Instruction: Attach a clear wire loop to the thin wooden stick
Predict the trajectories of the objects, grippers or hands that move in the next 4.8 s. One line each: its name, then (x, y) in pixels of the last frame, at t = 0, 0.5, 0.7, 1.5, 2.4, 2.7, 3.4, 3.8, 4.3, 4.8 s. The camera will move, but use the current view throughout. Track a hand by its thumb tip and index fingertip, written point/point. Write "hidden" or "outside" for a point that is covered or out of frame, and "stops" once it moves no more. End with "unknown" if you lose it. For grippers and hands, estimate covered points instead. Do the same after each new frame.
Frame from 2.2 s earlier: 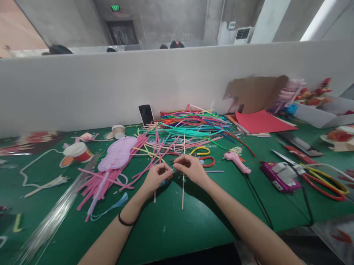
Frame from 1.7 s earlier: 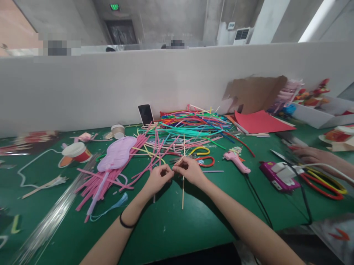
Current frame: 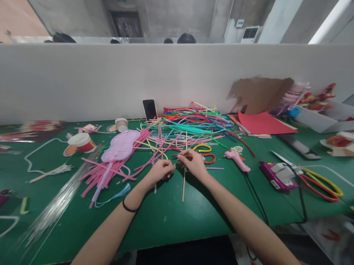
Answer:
left hand: (176, 167)/(170, 172) (176, 167)/(170, 172) (176, 167)/(170, 173) (177, 169)/(170, 174) (177, 163)/(179, 164) (178, 163)/(179, 162) (175, 159)/(175, 161) (176, 161)/(175, 166) (178, 165)/(176, 169) (178, 161)/(176, 165)

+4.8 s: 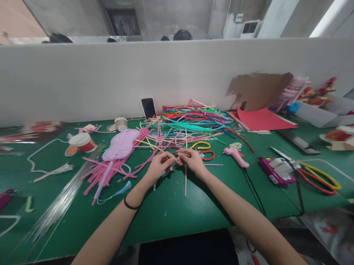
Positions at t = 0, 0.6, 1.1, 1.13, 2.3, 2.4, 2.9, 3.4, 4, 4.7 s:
thin clear wire loop: (177, 157) (178, 157) (179, 156) (178, 156) (181, 159) (184, 163) (182, 163) (181, 161) stops
left hand: (177, 159)/(176, 162) (178, 160)/(178, 161) (176, 159)/(178, 157) (177, 159)/(178, 157) (174, 156)/(175, 160) (175, 156)/(176, 160) (174, 156)/(175, 161) (174, 156)/(175, 162) (173, 155)/(173, 160) (171, 154)/(170, 159)

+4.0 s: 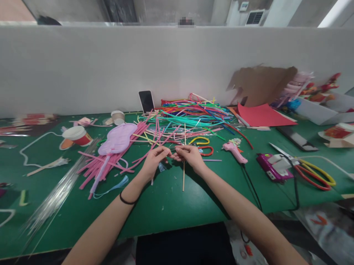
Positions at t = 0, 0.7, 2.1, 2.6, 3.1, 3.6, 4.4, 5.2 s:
thin clear wire loop: (178, 157) (177, 156) (171, 154) (169, 153) (170, 153) (170, 153) (169, 154) (176, 150)
left hand: (171, 150)/(171, 155) (169, 149)/(168, 154) (168, 150)/(167, 154) (167, 149)/(167, 152) (166, 148)/(166, 149) (167, 149)/(165, 150) (168, 150)/(165, 151) (168, 151)/(169, 150)
right hand: (174, 150)/(174, 149) (176, 148)/(175, 146) (172, 156)/(169, 151) (173, 153)/(170, 150) (174, 151)/(171, 149) (173, 153)/(170, 149) (171, 156)/(169, 150) (174, 150)/(174, 148)

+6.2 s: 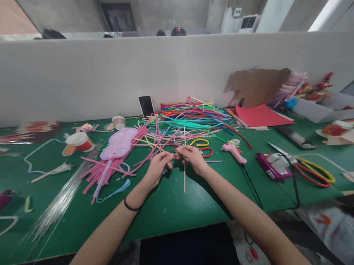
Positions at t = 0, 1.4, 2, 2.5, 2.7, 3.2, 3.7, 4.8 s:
thin clear wire loop: (178, 155) (175, 155) (174, 155) (175, 155) (174, 155) (182, 163) (183, 163) (184, 160)

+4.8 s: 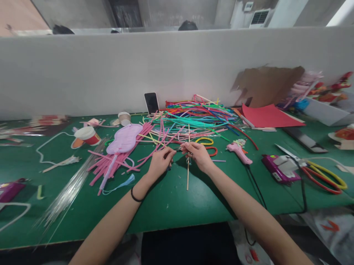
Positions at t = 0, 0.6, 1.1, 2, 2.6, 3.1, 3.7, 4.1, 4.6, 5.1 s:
left hand: (176, 152)/(175, 158) (177, 154)/(176, 158) (174, 152)/(175, 154) (171, 152)/(171, 152) (170, 152)/(170, 151) (175, 154)/(173, 155) (173, 153)/(171, 155) (173, 154)/(171, 155) (162, 142)/(157, 132) (158, 138)/(162, 141)
right hand: (185, 143)/(181, 147) (188, 140)/(184, 146) (189, 140)/(184, 146) (193, 137)/(187, 143) (195, 136)/(187, 147) (200, 132)/(192, 141) (206, 130)/(199, 146) (202, 131)/(200, 148) (203, 129)/(199, 144) (196, 134)/(195, 148)

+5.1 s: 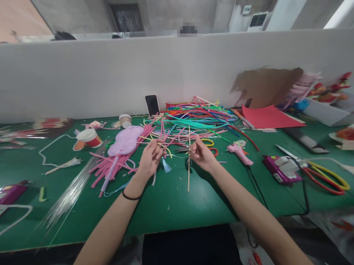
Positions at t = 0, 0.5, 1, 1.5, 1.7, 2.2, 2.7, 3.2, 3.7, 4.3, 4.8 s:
thin clear wire loop: (189, 157) (189, 158) (190, 158) (189, 158) (189, 158) (190, 154) (190, 154) (192, 155) (195, 150) (193, 152) (193, 154)
left hand: (159, 140)/(163, 142) (159, 141)/(163, 144) (155, 139)/(160, 142) (157, 140)/(162, 142) (152, 139)/(158, 138) (161, 144)/(167, 142) (165, 144)/(167, 150) (165, 145)/(167, 150) (170, 147)/(167, 154) (170, 150)/(172, 151) (169, 149)/(167, 155)
right hand: (197, 135)/(195, 150) (190, 141)/(190, 152) (194, 139)/(191, 144) (192, 139)/(193, 146) (195, 135)/(188, 138) (192, 139)/(189, 140) (195, 137)/(191, 139) (198, 135)/(195, 137) (199, 135)/(197, 137) (198, 135)/(195, 138) (201, 135)/(197, 137)

